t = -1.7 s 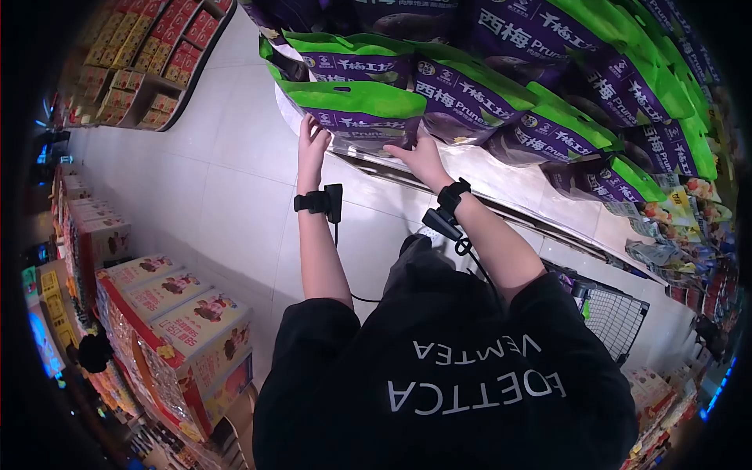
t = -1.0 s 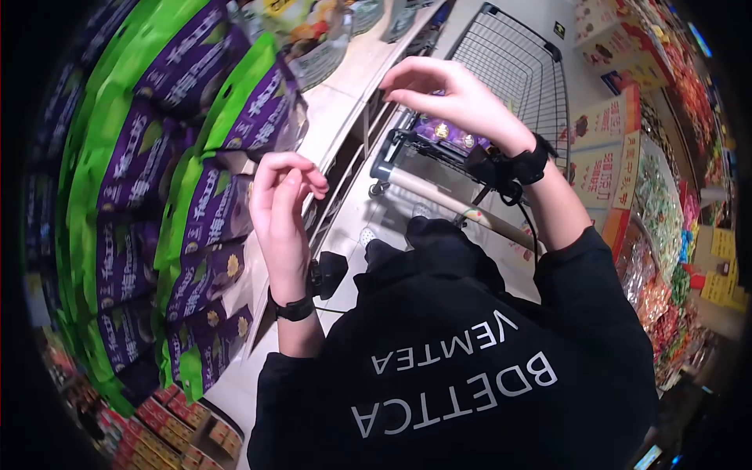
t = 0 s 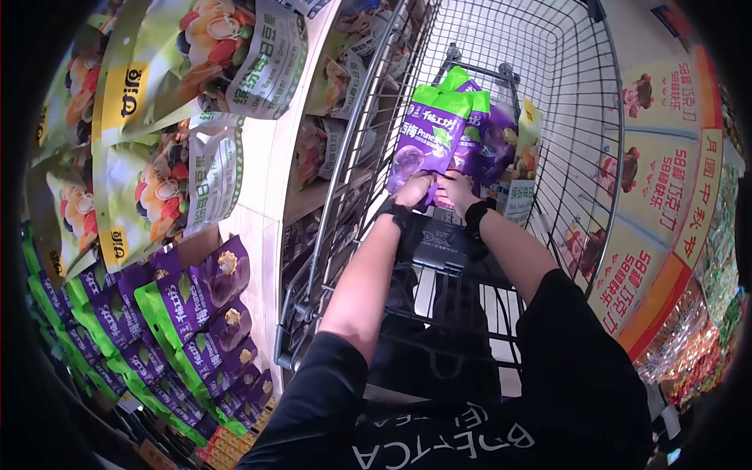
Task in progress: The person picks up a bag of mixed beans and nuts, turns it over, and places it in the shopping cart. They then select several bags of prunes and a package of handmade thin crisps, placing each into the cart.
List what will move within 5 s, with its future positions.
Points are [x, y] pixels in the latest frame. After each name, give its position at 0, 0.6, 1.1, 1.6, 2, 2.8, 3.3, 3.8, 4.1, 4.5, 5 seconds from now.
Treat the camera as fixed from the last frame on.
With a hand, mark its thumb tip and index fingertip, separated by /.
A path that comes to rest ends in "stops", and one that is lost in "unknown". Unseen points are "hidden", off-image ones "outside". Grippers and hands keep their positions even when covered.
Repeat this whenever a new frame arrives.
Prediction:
purple and green prune bag: [425, 141] [487, 112] [137, 261] [210, 372] [230, 355] [239, 363] [240, 369] [238, 379] stops
wire shopping cart: [476, 153] [476, 153] [476, 153] [476, 153] [476, 153] [476, 153] [476, 153] [476, 153] [480, 182] [496, 180] [517, 149]
left hand: [435, 179]/[438, 178] [437, 151]/[432, 131] outside/[148, 460] [236, 431]/[226, 423] [244, 403]/[240, 400] [246, 388]/[247, 384] [257, 385]/[255, 378] [271, 398]/[270, 390] [320, 420]/[312, 409] [359, 384]/[357, 380] [393, 361]/[386, 362]
right hand: [433, 178]/[435, 178] [552, 180]/[558, 184] outside [235, 417]/[222, 409] [234, 376]/[231, 372] [242, 371]/[241, 366] [247, 373]/[239, 359] [303, 425]/[298, 422] [416, 423]/[419, 416] [447, 427]/[453, 416] [489, 406]/[497, 392]

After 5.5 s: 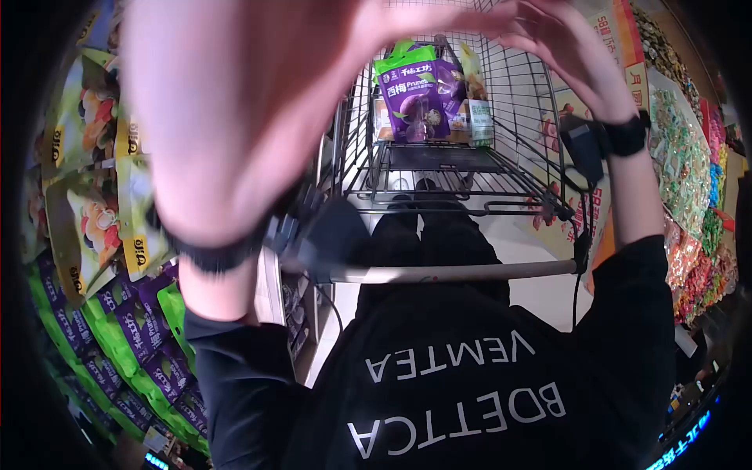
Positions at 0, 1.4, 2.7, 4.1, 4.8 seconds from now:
purple and green prune bag: [412, 96] [454, 19] [238, 326] [244, 350] [244, 350]
wire shopping cart: [435, 117] [435, 117] [435, 117] [476, 98] [467, 41]
left hand: [481, 28]/outside [464, 20]/[445, 17] [257, 353]/[249, 354] [462, 248]/[443, 252] [475, 179]/[459, 190]
right hand: [529, 8]/[492, 6] [494, 51]/[493, 33] [254, 331]/[242, 328] [558, 245]/[559, 248] [574, 183]/[575, 186]

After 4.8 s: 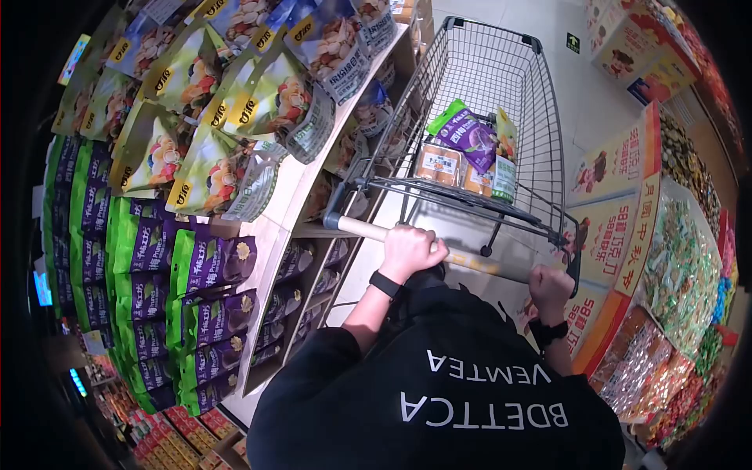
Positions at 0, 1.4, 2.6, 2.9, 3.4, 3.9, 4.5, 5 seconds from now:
yellow-green mixed beans and nuts bag: [505, 153] [511, 135] [309, 55] [192, 190] [239, 193] stops
wire shopping cart: [476, 135] [476, 108] [476, 108] [476, 108] [476, 108] [476, 108] [458, 121] [458, 135]
left hand: [439, 240]/[426, 246] [506, 149]/[495, 152] [291, 111]/[288, 107] [207, 226]/[207, 220] [246, 223]/[248, 220] [292, 232]/[294, 229] [464, 236]/[456, 235] [451, 262]/[444, 261]
right hand: [536, 268]/[539, 273] [498, 171]/[501, 180] [364, 75]/[371, 52] [234, 183]/[235, 158] [271, 187]/[268, 165] [320, 198]/[320, 181] [515, 281]/[521, 254] [542, 244]/[531, 236]

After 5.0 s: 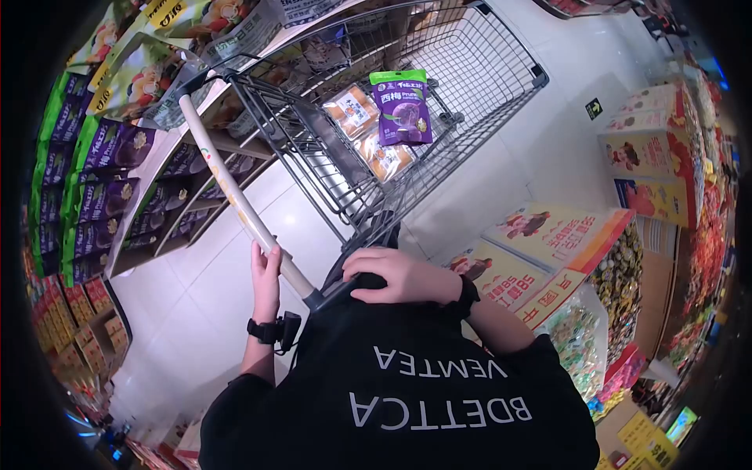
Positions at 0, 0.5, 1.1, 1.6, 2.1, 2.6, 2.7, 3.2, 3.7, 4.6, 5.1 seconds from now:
purple and green prune bag: [402, 108] [401, 105] [400, 123] [405, 127] [418, 84] [347, 147] [282, 199] [219, 318] [190, 273] [126, 151] [132, 154]
wire shopping cart: [394, 112] [396, 88] stops
left hand: [275, 244]/[274, 238] [298, 241]/[283, 230] [396, 97]/[383, 104] [392, 109]/[381, 122] [422, 67]/[407, 63] [291, 307]/[250, 260] [254, 355]/[211, 315] [224, 390]/[215, 368] [163, 335]/[158, 322] [105, 175]/[103, 171] [120, 176]/[119, 180]
right hand: [359, 288]/[354, 272] [419, 82]/[419, 89] [418, 97]/[432, 105] [414, 100]/[415, 104] [445, 53]/[444, 47] [371, 239]/[371, 178] [306, 304]/[293, 240] [237, 374]/[210, 335] [177, 314]/[169, 290] [120, 149]/[120, 129] [129, 155]/[132, 141]

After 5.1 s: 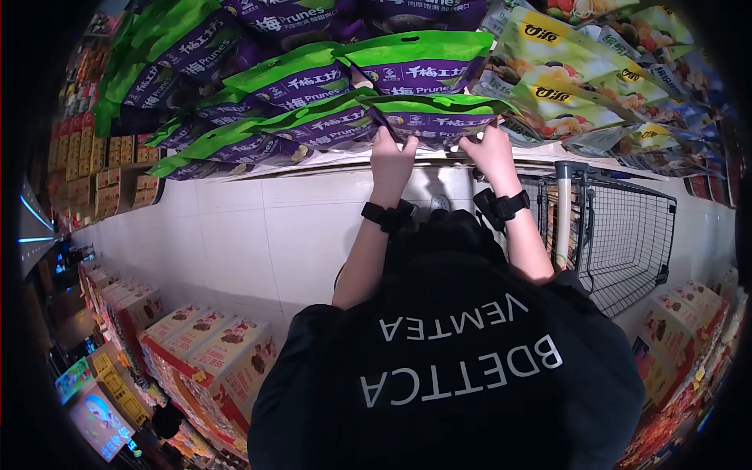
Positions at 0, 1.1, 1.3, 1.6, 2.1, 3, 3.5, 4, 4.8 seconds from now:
wire shopping cart: [611, 235] [600, 258] [604, 262] [621, 275] [640, 282] [671, 270] [686, 251] [692, 266] [706, 255]
left hand: [412, 137]/[393, 131] [559, 314]/[552, 303] [555, 308]/[550, 302] [574, 344]/[566, 333] [612, 339]/[606, 330] [670, 291]/[668, 291] [684, 260]/[683, 258] [684, 282]/[682, 281] [691, 299]/[692, 294]
right hand: [463, 140]/[474, 126] [530, 374]/[540, 370] [534, 380]/[542, 377] [557, 388]/[563, 386] [591, 377]/[596, 377] [651, 344]/[652, 346] [668, 320]/[668, 323] [673, 329]/[671, 330] [688, 312]/[687, 315]

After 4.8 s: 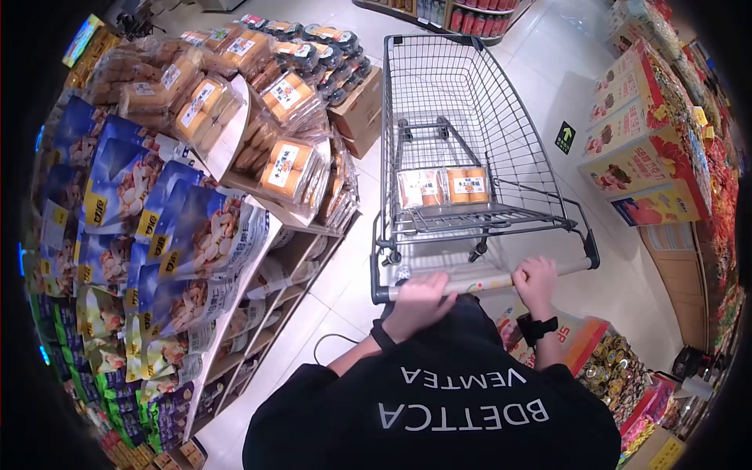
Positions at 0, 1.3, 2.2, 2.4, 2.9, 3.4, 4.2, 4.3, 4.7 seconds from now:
clear pack of thin crisps: [421, 188] [432, 169] [420, 193] [418, 195] [467, 150] [453, 88] [299, 155] [299, 160] [295, 166]
wire shopping cart: [458, 147] [463, 113] stops
left hand: [452, 292]/[447, 282] [449, 161]/[445, 159] [424, 177]/[421, 167] [425, 178]/[423, 171] [471, 113]/[470, 116] [396, 72]/[378, 43] [283, 190]/[285, 186] stops
right hand: [518, 271]/[522, 274] [502, 152]/[501, 152] [426, 177]/[429, 189] [429, 176]/[435, 188] [469, 138]/[470, 147] [451, 104]/[456, 100] [283, 160]/[294, 156] [284, 161]/[295, 160] [283, 162]/[305, 154]

